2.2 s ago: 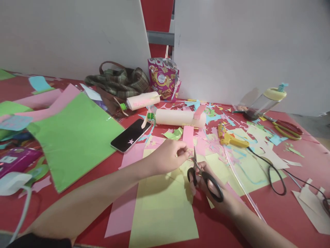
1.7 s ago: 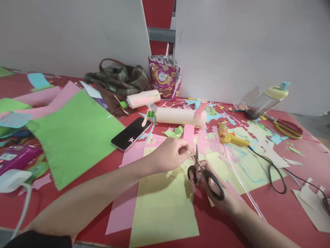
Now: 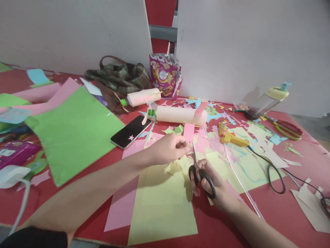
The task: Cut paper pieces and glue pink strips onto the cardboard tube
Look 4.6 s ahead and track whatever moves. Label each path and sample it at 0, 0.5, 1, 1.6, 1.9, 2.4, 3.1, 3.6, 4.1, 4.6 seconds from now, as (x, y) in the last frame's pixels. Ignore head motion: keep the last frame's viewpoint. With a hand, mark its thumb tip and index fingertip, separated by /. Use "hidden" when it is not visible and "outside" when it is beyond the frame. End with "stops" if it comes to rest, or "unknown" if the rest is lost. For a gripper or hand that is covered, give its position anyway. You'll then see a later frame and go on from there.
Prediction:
small yellow paper piece: (191, 148) (191, 149) (192, 149) (194, 150) stops
left hand: (193, 148)/(183, 156) (193, 152)/(183, 159) (194, 151)/(184, 159) (196, 151)/(189, 160) (196, 153)/(189, 162) (197, 153)/(190, 164) stops
right hand: (204, 179)/(200, 173) (204, 179)/(199, 173) (205, 179)/(199, 173) (205, 177)/(201, 170) (208, 176)/(198, 167) (209, 176)/(196, 165) (206, 175)/(196, 165) (202, 175)/(196, 169) stops

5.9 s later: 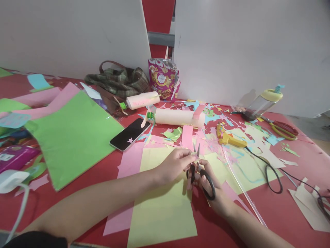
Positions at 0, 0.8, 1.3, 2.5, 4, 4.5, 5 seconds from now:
black-handled scissors: (197, 168) (201, 167) (211, 162) (210, 161) (197, 169) stops
small yellow paper piece: (194, 155) (194, 155) (198, 168) (199, 167) (190, 153) stops
left hand: (196, 156)/(188, 167) (198, 156)/(191, 167) (201, 172)/(191, 179) (202, 169)/(196, 180) (190, 152)/(179, 158) stops
right hand: (202, 174)/(194, 168) (203, 171)/(202, 166) (201, 170)/(210, 160) (200, 168)/(211, 161) (206, 180)/(195, 169) stops

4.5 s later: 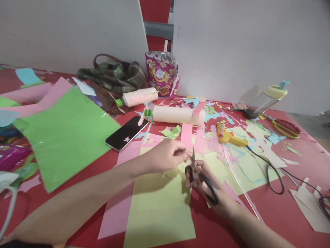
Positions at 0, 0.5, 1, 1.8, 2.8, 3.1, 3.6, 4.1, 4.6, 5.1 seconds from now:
left hand: (189, 154)/(177, 160) (189, 155)/(176, 159) (190, 154)/(177, 159) (191, 154)/(179, 160) (189, 155)/(177, 161) (188, 154)/(179, 163) (188, 155)/(180, 163) (189, 155)/(181, 163) stops

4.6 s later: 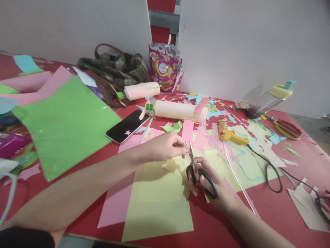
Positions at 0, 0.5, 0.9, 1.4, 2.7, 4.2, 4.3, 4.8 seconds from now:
small yellow paper piece: (189, 148) (189, 148) (189, 149) (190, 149) (193, 150) (194, 154) stops
left hand: (190, 151)/(182, 159) (191, 152)/(183, 160) (193, 152)/(185, 161) (194, 152)/(189, 162) (196, 152)/(187, 166) (195, 157)/(190, 173) stops

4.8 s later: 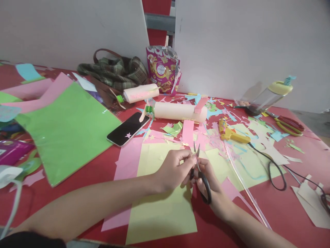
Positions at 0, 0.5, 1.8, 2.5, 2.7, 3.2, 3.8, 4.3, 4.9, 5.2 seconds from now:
black-handled scissors: (198, 170) (200, 165) (213, 158) (213, 157) (206, 161) (198, 167) stops
small yellow paper piece: (195, 154) (194, 153) (198, 163) (198, 162) (194, 152) (191, 146) (193, 149) stops
left hand: (195, 157)/(191, 174) (196, 156)/(192, 172) (197, 159)/(191, 169) (200, 162)/(194, 171) (195, 151)/(189, 162) (191, 144)/(185, 153) (192, 149)/(185, 157) stops
right hand: (200, 176)/(194, 169) (202, 171)/(197, 165) (201, 167)/(211, 158) (201, 166)/(210, 157) (201, 167)/(204, 160) (199, 176)/(197, 168) stops

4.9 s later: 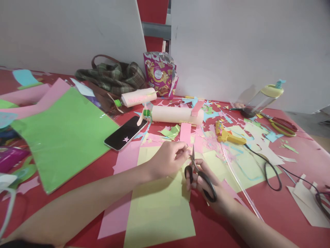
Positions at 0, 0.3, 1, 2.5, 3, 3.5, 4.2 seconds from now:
left hand: (189, 151)/(182, 160) (189, 151)/(183, 160) (188, 151)/(183, 160) (190, 154)/(183, 164) (191, 156)/(183, 167) (190, 157)/(183, 168) (191, 159)/(185, 170)
right hand: (197, 178)/(195, 172) (197, 177)/(194, 170) (197, 177)/(195, 171) (194, 177)/(191, 173) (192, 178)/(189, 173) (192, 178)/(188, 172) (195, 178)/(188, 170)

